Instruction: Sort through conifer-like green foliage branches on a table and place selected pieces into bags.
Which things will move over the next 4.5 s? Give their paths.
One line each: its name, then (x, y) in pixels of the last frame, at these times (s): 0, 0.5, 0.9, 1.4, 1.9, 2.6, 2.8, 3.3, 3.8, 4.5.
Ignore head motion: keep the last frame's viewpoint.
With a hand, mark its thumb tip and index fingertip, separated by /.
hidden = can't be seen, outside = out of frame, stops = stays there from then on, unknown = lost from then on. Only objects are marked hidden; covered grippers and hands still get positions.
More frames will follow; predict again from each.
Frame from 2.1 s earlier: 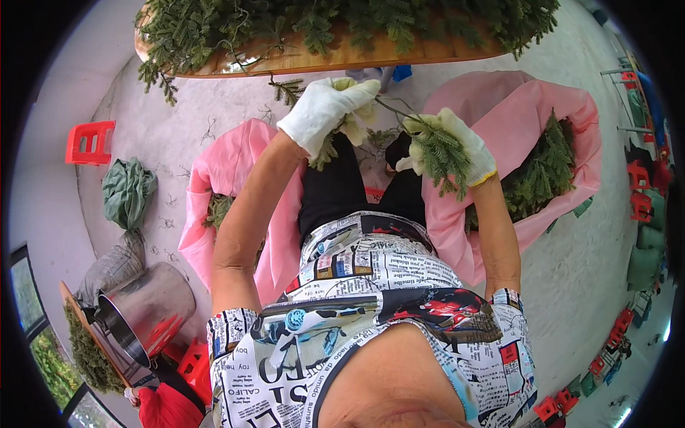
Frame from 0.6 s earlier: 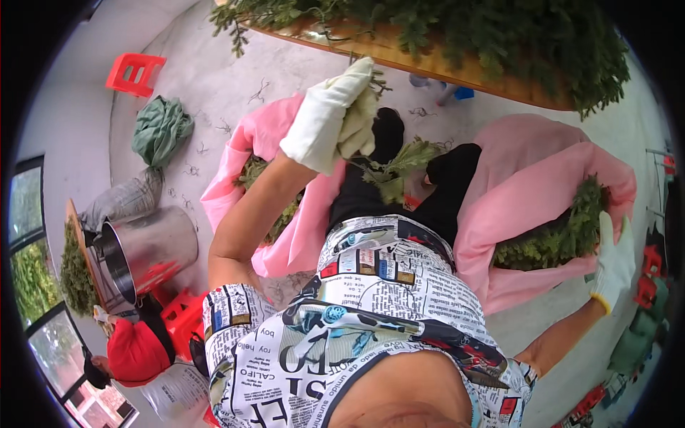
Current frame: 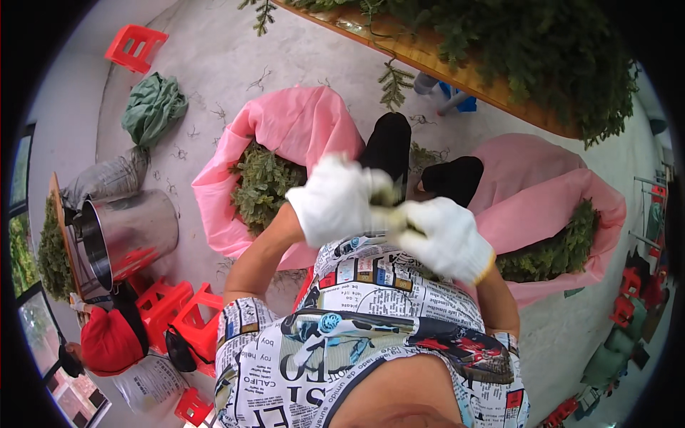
green conifer sprig: (390, 214) (219, 194) (160, 190) hidden hidden hidden hidden hidden hidden hidden
green conifer sprig: (394, 68) (394, 68) (394, 68) (394, 68) (394, 68) (337, 57) (327, 41) (325, 43) (336, 42) (366, 87)
left hand: (399, 213)/(372, 208) (309, 329)/(302, 315) (148, 172)/(153, 170) (157, 165)/(150, 169) (166, 153)/(158, 157) (347, 17)/(351, 17) (309, 10)/(313, 4) (322, 3)/(327, 2) outside (337, 13)/outside
right hand: (395, 237)/(403, 227) (467, 293)/(478, 288) (246, 204)/(254, 178) (383, 98)/(398, 69) (393, 37)/(411, 29) (384, 49)/(387, 37) (416, 44)/(421, 31) (385, 26)/outside (401, 38)/(405, 44) (358, 89)/(341, 90)

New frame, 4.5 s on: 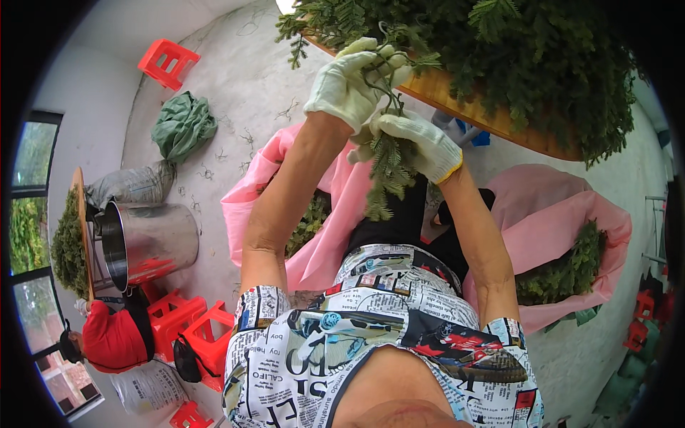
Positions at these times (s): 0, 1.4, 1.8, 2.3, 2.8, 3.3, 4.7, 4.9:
green conifer sprig: (391, 123) (477, 218) (524, 184) (533, 186) (543, 190) hidden (525, 219) (555, 210)
large pink bag of foliage: (546, 248) (546, 248) (549, 261) (568, 264) (567, 252) (558, 252) (551, 251) (551, 251)
left hand: (368, 56)/(371, 41) (472, 243)/(472, 192) (514, 216)/(528, 191) (540, 205)/(562, 193) (530, 221)/(547, 214) (530, 208)/(545, 198) (515, 206)/(522, 199) (532, 183)/(538, 183)
right hand: (384, 124)/(370, 125) (599, 278)/(600, 274) (576, 239)/(594, 245) (506, 220)/(525, 206) (525, 177)/(530, 175) (545, 217)/(561, 212) (559, 228)/(563, 227) (554, 250)/(560, 247)

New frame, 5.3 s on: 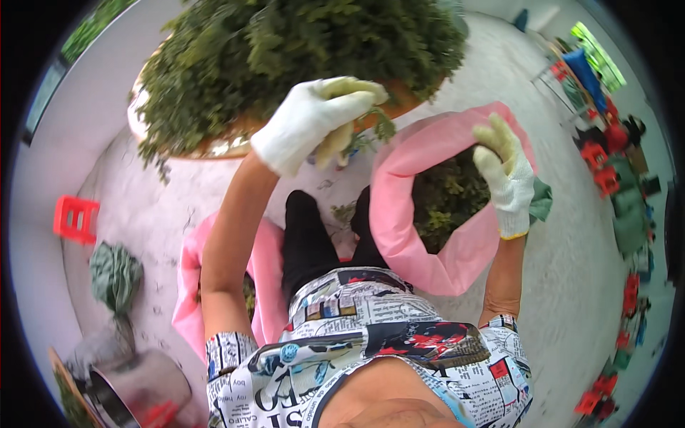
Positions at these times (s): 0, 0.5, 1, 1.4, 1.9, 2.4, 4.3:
green conifer sprig: (375, 126) (340, 159) (321, 167) (338, 175) (339, 261) (350, 232) hidden
left hand: (365, 98)/(374, 102) (325, 123)/(327, 116) (301, 171)/(304, 173) (306, 181)/(298, 154) (337, 275)/(328, 277) (197, 316)/(197, 314) (269, 152)/(273, 117)
right hand: (463, 160)/(484, 119) (347, 158)/(330, 150) (318, 177)/(313, 181) (348, 194)/(351, 200) (345, 272)/(357, 254) (338, 244)/(322, 229) (332, 234)/(342, 231)

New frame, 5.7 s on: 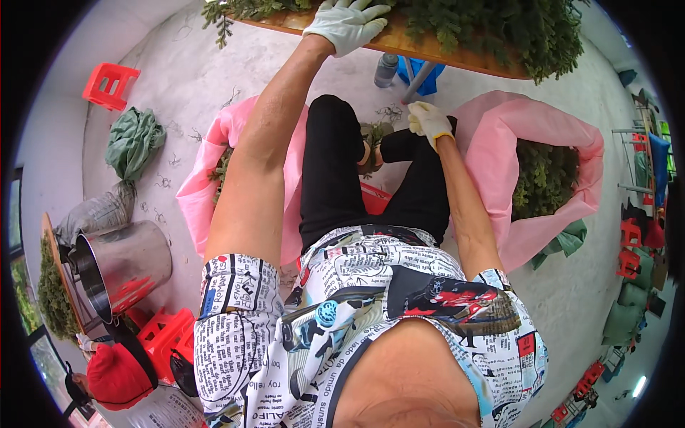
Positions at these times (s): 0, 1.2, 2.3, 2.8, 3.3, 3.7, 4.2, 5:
green conifer sprig with wiry stem: (376, 135) hidden (381, 126) (384, 125) (380, 138) (386, 113) (399, 112) (429, 192)
right hand: (411, 104)/(410, 107) (404, 145)/(407, 145) (393, 142)/(392, 127) (386, 150)/(384, 131) (418, 145)/(402, 125) (446, 135)/(431, 123) (467, 148)/(446, 138) (449, 177)/(420, 182)

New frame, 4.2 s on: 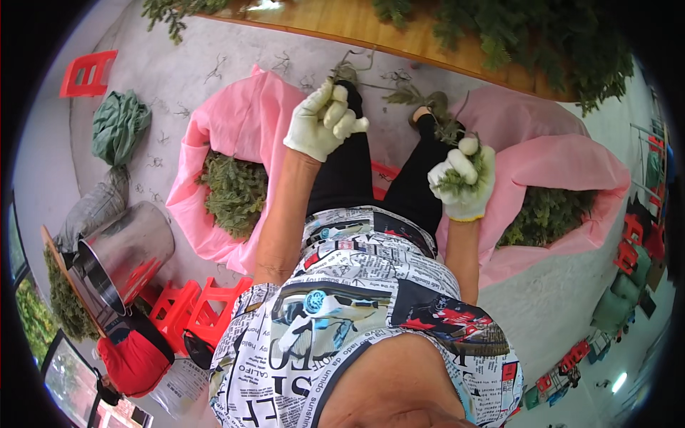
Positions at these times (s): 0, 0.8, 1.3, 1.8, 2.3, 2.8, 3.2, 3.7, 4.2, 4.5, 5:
green conifer sprig with wiry stem: (417, 105) (443, 197) (380, 130) (373, 122) (356, 135) (370, 128) (356, 134) (381, 184) (414, 262) (352, 196) (482, 151)
left hand: (319, 82)/(332, 88) (429, 170)/(447, 154) (343, 77)/(352, 86) (365, 72)/(393, 81) (344, 79)/(363, 87) (385, 101)/(400, 124) (310, 103)/(323, 95) (396, 215)/(396, 208) (385, 277)/(358, 258) (311, 135)/(274, 162) (528, 50)/(499, 72)
right hand: (489, 151)/(468, 143) (467, 194)/(436, 194) (435, 131)/(418, 126) (424, 143)/(415, 136) (402, 157)/(404, 139) (400, 141)/(414, 109) (417, 171)/(422, 160) (433, 205)/(445, 206) (450, 290)/(469, 289) (567, 227)/(578, 223) (605, 205)/(615, 174)

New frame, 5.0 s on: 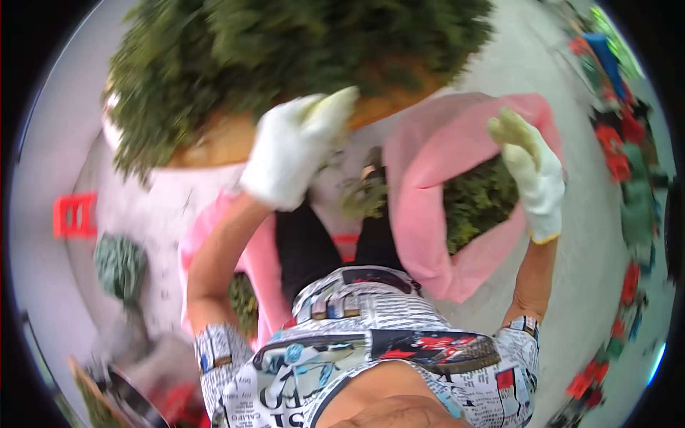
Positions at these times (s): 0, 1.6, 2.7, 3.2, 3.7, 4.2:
green conifer sprig with wiry stem: (359, 190) (146, 279) hidden hidden hidden hidden
left hand: (343, 97)/(342, 126) (138, 271)/(141, 270) (169, 226)/(167, 222) (236, 107)/(236, 82) (325, 17)/outside (359, 4)/outside
right hand: (503, 148)/(500, 115) (208, 315)/(208, 295) outside unknown

